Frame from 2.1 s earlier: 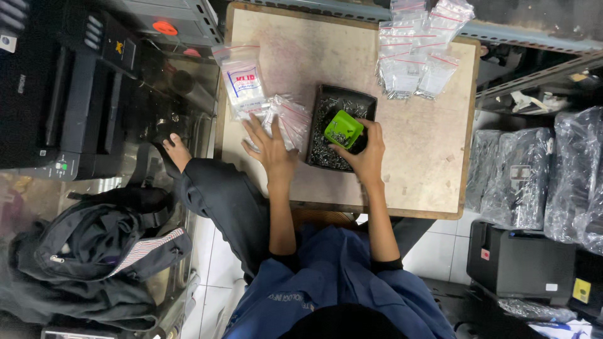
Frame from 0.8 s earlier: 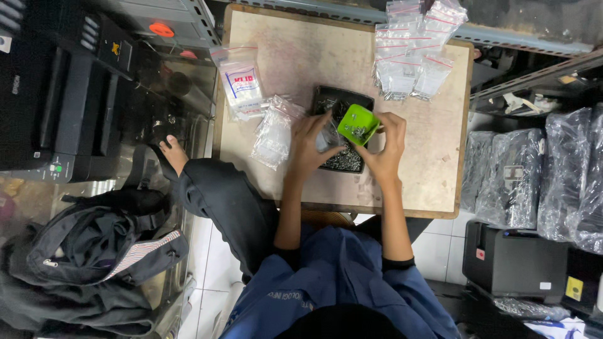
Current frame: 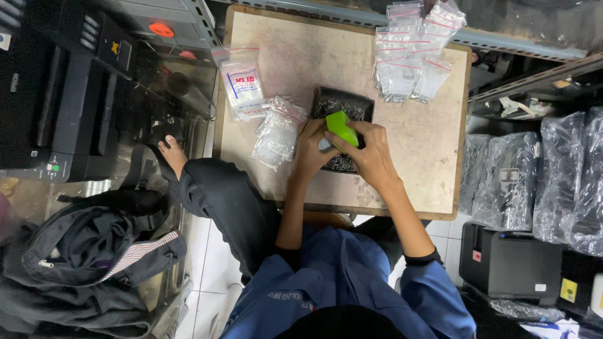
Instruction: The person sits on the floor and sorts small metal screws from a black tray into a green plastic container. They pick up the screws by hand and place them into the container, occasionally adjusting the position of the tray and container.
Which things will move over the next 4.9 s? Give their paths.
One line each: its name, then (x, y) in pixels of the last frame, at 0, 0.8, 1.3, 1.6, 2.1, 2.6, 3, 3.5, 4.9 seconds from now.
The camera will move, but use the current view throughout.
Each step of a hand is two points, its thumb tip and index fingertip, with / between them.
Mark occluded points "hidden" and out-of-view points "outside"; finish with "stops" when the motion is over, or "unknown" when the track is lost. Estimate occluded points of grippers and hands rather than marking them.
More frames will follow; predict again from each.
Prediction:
green plastic container: (341, 129) (354, 123) stops
small clear zip bag: (326, 142) (329, 140) (342, 148) (344, 146) (346, 148) (345, 148) (349, 142) (348, 143) (346, 147)
left hand: (341, 139)/(336, 127) (349, 146)/(333, 113) (363, 157)/(349, 124) (362, 155)/(347, 123) (366, 154)/(350, 122) (361, 149)/(343, 121) (348, 143)/(346, 120) (338, 134)/(343, 133) (348, 144)/(349, 144)
right hand: (344, 140)/(329, 135) (346, 155)/(351, 128) (323, 168)/(344, 136) (324, 165)/(328, 163) (316, 167)/(330, 163) (318, 159)/(337, 149) (340, 147)/(342, 150) (363, 142)/(365, 140) (347, 149)/(356, 151)

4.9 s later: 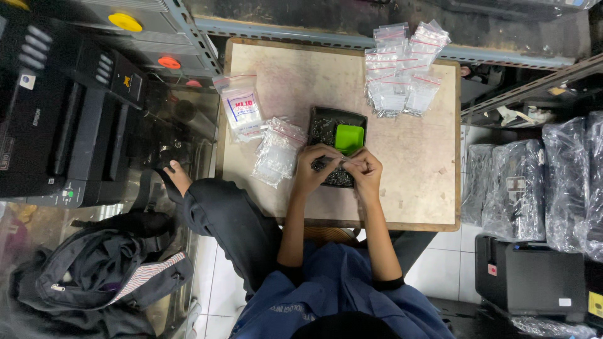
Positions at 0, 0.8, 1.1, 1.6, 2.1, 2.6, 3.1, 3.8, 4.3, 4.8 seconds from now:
green plastic container: (350, 138) (350, 138) (350, 138) (350, 138) (335, 146) (306, 138) (313, 137) stops
small clear zip bag: (340, 161) (342, 160) (380, 160) (397, 109) stops
left hand: (340, 158)/(342, 158) (334, 151)/(344, 157) (315, 143)/(334, 137) (305, 140)/(323, 132) (337, 149)/(326, 123) (299, 145)/(290, 130) (311, 142)/(296, 124) stops
right hand: (341, 162)/(350, 164) (347, 163)/(355, 169) (402, 146)/(398, 155) (401, 109)/(414, 91) (335, 160)/(341, 132) (327, 168)/(330, 154) (336, 172)/(332, 160) (349, 127)/(356, 140) (346, 141)/(339, 137) (346, 152)/(337, 138)

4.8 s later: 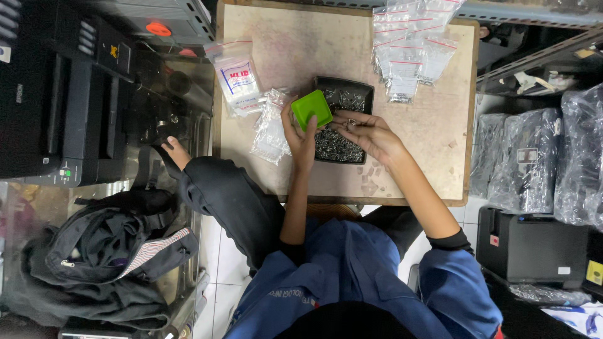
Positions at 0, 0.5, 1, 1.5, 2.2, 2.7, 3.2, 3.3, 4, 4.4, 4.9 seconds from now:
green plastic container: (311, 110) (318, 112) (344, 128) (343, 129) (337, 124) (333, 120) (336, 120) (337, 121) (338, 121) (337, 122) (338, 128)
left hand: (311, 117)/(292, 98) (318, 118)/(299, 98) (351, 142)/(335, 109) (350, 146)/(335, 109) (341, 141)/(325, 104) (334, 134)/(318, 100) (342, 132)/(323, 98) (342, 132)/(324, 99) (343, 130)/(327, 98) (342, 132)/(326, 99) (344, 153)/(328, 104)
right hand: (349, 129)/(339, 113) (360, 111)/(356, 132) (347, 121)/(366, 134) (355, 123)/(368, 139) (367, 93)/(366, 117) (351, 134)/(346, 125) (361, 108)/(358, 104) (360, 108)/(360, 103) (352, 109)/(348, 104) (349, 108)/(350, 108) (340, 126)/(348, 121)

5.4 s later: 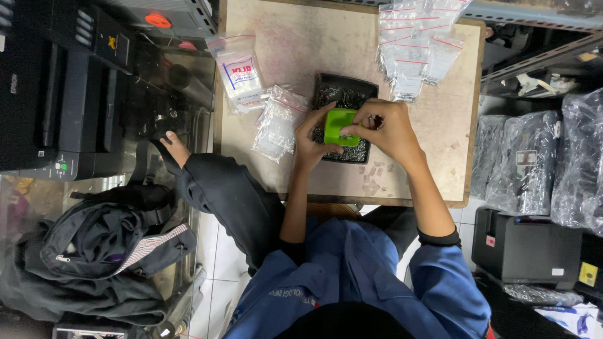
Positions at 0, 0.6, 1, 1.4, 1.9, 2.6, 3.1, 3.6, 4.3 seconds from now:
green plastic container: (342, 127) (342, 125) (342, 125) (341, 125) (342, 125) (340, 126) (341, 125) (341, 125) (330, 117)
left hand: (347, 156)/(333, 103) (348, 147)/(332, 101) (347, 146)/(331, 100) (347, 149)/(331, 101) (347, 145)/(332, 102) (347, 144)/(331, 101) (346, 143)/(331, 102) (346, 142)/(330, 101) (332, 133)/(314, 99)
right hand: (342, 129)/(355, 124) (360, 112)/(349, 106) (361, 107)/(348, 102) (346, 121)/(345, 118) (356, 114)/(344, 110) (348, 121)/(334, 109) (354, 114)/(346, 96) (347, 119)/(347, 103) (344, 160)/(342, 147)

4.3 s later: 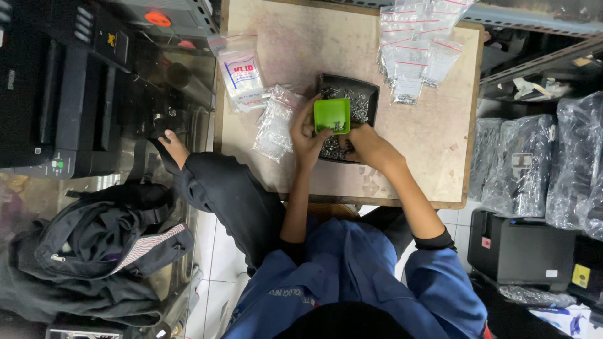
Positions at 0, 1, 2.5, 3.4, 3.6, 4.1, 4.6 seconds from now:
green plastic container: (332, 116) (334, 118) (343, 127) stops
left hand: (333, 131)/(315, 97) (337, 135)/(320, 98) (346, 149)/(335, 101) stops
right hand: (344, 159)/(342, 146) (363, 127)/(360, 118) (341, 120)/(347, 121) (347, 117)/(342, 104) (342, 118)/(340, 105) (340, 116)/(340, 102) (356, 105)/(353, 97)

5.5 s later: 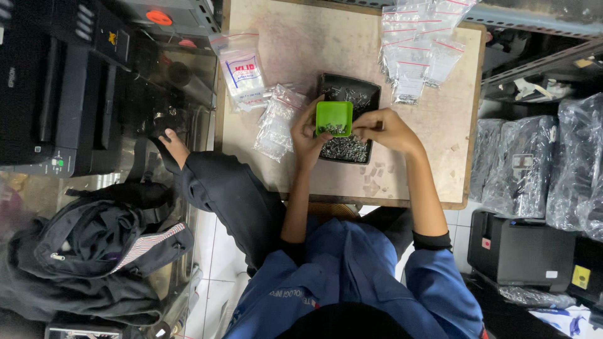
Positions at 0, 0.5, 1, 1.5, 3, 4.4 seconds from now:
green plastic container: (334, 119) (335, 118) (344, 124) stops
left hand: (335, 137)/(320, 100) (335, 137)/(321, 99) (349, 146)/(333, 101) (349, 145)/(334, 101) (346, 152)/(334, 104) (345, 152)/(334, 104)
right hand: (356, 134)/(349, 128) (365, 126)/(359, 119) (365, 114)/(360, 107) (364, 107)/(362, 101) (345, 114)/(350, 116) (352, 116)/(345, 106)

